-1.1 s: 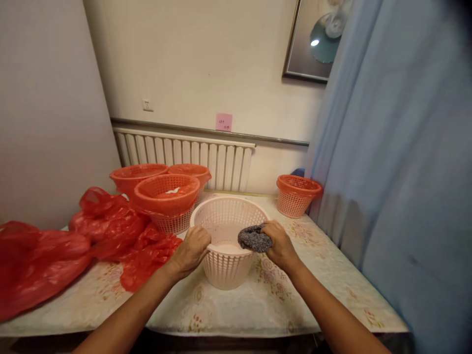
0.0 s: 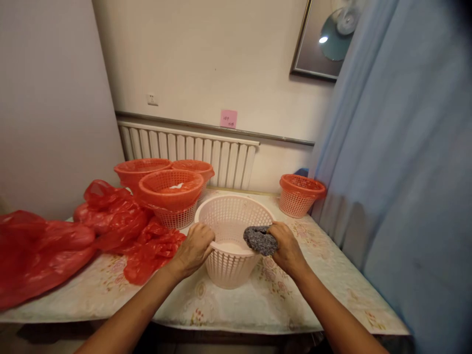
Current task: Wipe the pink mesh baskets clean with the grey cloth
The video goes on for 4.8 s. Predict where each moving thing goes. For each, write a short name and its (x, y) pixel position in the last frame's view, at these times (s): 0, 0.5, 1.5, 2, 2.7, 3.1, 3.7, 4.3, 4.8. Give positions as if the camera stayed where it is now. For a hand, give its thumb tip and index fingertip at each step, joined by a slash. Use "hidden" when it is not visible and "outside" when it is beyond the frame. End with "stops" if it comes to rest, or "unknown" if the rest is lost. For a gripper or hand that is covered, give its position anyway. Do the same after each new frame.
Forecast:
pink mesh basket: (233, 241) (237, 236) (240, 238) (242, 245) (248, 246) (246, 248) (247, 248) (241, 236) (256, 246)
grey cloth: (260, 240) (230, 258) (229, 256) (269, 250) (263, 260) (280, 248) (291, 244) (295, 242) (282, 234)
left hand: (215, 242)/(212, 248) (222, 255)/(224, 258) (225, 254)/(226, 258) (231, 254)/(224, 256) (244, 263)/(233, 263) (225, 235)/(227, 239) (222, 237)/(227, 222) (224, 234)/(225, 241) (248, 249)/(248, 252)
right hand: (274, 243)/(267, 239) (242, 273)/(232, 250) (246, 272)/(236, 252) (290, 259)/(274, 246) (281, 269)/(268, 257) (293, 253)/(281, 241) (292, 241)/(289, 234) (295, 248)/(296, 240) (283, 241)/(289, 222)

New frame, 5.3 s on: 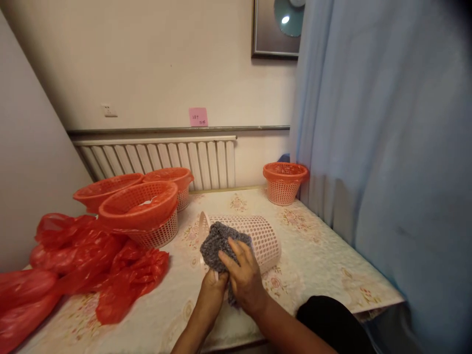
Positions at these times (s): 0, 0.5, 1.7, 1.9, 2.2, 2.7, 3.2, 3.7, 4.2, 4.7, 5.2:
pink mesh basket: (234, 252) (236, 249) (244, 245) (241, 246) (239, 248) (242, 245) (237, 244) (241, 248) stops
grey cloth: (221, 248) (265, 226) (227, 252) (234, 238) (273, 225) (227, 252) (272, 228) (229, 251) (276, 229) (228, 249) (240, 237)
right hand: (234, 268)/(220, 252) (273, 241)/(265, 225) (237, 278)/(224, 260) (247, 253)/(236, 241) (279, 237)/(272, 223) (235, 278)/(222, 262) (277, 240)/(271, 226) (238, 276)/(226, 260) (283, 240)/(276, 225) (239, 272)/(226, 257) (254, 253)/(241, 241)

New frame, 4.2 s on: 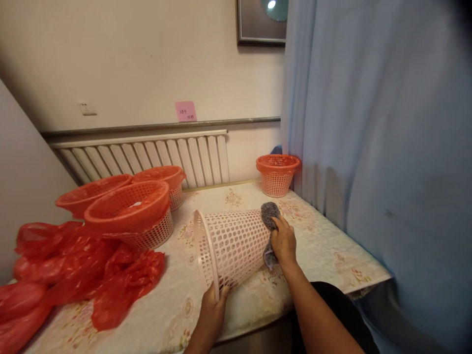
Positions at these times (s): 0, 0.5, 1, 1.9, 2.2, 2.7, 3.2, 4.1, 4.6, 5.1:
grey cloth: (271, 220) (222, 244) (234, 232) (223, 247) (234, 231) (246, 230) (224, 242) (255, 222) (227, 246) (266, 223)
left hand: (230, 282)/(232, 276) (229, 282)/(233, 275) (231, 269)/(232, 258) unknown
right hand: (277, 231)/(270, 217) (234, 266)/(220, 253) (249, 247)/(235, 235) (231, 265)/(219, 253) (248, 245)/(235, 234) (257, 249)/(246, 234) (235, 262)/(222, 250) (261, 239)/(250, 227) (242, 268)/(229, 250) (272, 237)/(267, 221)

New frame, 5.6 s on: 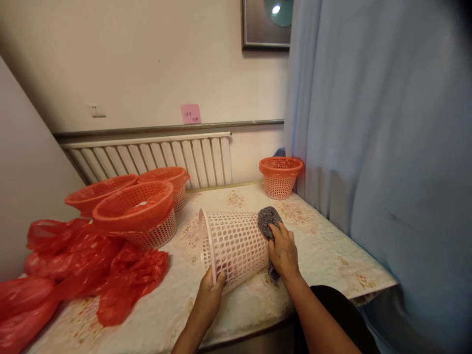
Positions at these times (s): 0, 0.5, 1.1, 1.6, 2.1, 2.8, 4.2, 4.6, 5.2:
grey cloth: (269, 224) (268, 224) (267, 225) (227, 246) (268, 225) (224, 250) (265, 225) (225, 248) (248, 228)
left hand: (225, 269)/(228, 262) (226, 269)/(227, 262) (227, 270)/(228, 263) (226, 271)/(226, 260) (226, 270)/(227, 264) (226, 271)/(226, 257) (227, 265)/(228, 260) (227, 267)/(227, 256) (230, 283)/(233, 277)
right hand: (275, 240)/(270, 224) (275, 240)/(269, 225) (273, 241)/(267, 226) (239, 267)/(226, 252) (276, 242)/(267, 226) (233, 274)/(219, 256) (274, 242)/(265, 226) (231, 270)/(219, 256) (259, 243)/(248, 229)

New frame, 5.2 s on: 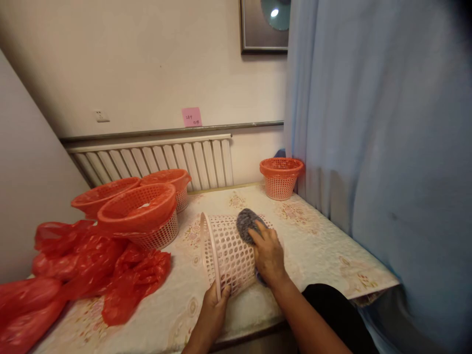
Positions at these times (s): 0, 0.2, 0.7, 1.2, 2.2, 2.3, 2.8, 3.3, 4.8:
grey cloth: (249, 228) (272, 224) (228, 250) (226, 244) (268, 226) (257, 230) (226, 245) (256, 228) (225, 242)
left hand: (232, 282)/(234, 276) (232, 282)/(234, 277) (228, 272)/(229, 262) (233, 282)/(236, 274) (228, 264)/(229, 257) (228, 263)/(230, 257) (229, 268)/(231, 257) (230, 275)/(233, 269) (226, 273)/(229, 262)
right hand: (260, 243)/(248, 229) (280, 237)/(272, 223) (239, 272)/(226, 256) (233, 261)/(222, 249) (275, 241)/(267, 226) (267, 247)/(256, 232) (237, 267)/(223, 247) (268, 242)/(256, 227) (236, 261)/(221, 247)

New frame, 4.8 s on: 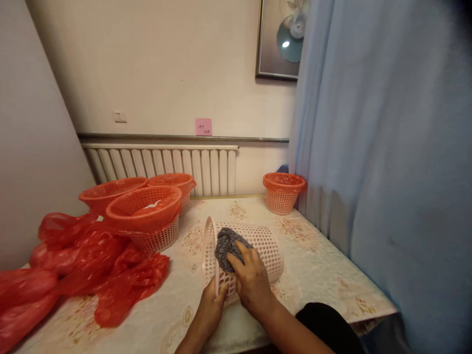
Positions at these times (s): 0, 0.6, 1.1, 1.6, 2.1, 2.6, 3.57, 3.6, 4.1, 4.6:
grey cloth: (230, 249) (270, 235) (231, 254) (259, 238) (258, 237) (253, 242) (271, 235) (271, 235) (231, 255) (236, 245)
left hand: (229, 280)/(231, 270) (230, 277)/(232, 272) (230, 278)/(231, 270) (232, 283)/(234, 277) (232, 268)/(232, 264) (231, 271)/(232, 268) (232, 276)/(233, 271) (232, 276)/(233, 272) (233, 274)/(234, 267) (236, 273)/(236, 264)
right hand: (240, 268)/(226, 254) (279, 250)/(270, 235) (240, 276)/(228, 262) (268, 255)/(258, 239) (267, 256)/(257, 240) (262, 260)/(252, 244) (278, 250)/(270, 235) (279, 250)/(271, 235) (236, 276)/(225, 262) (243, 263)/(234, 249)

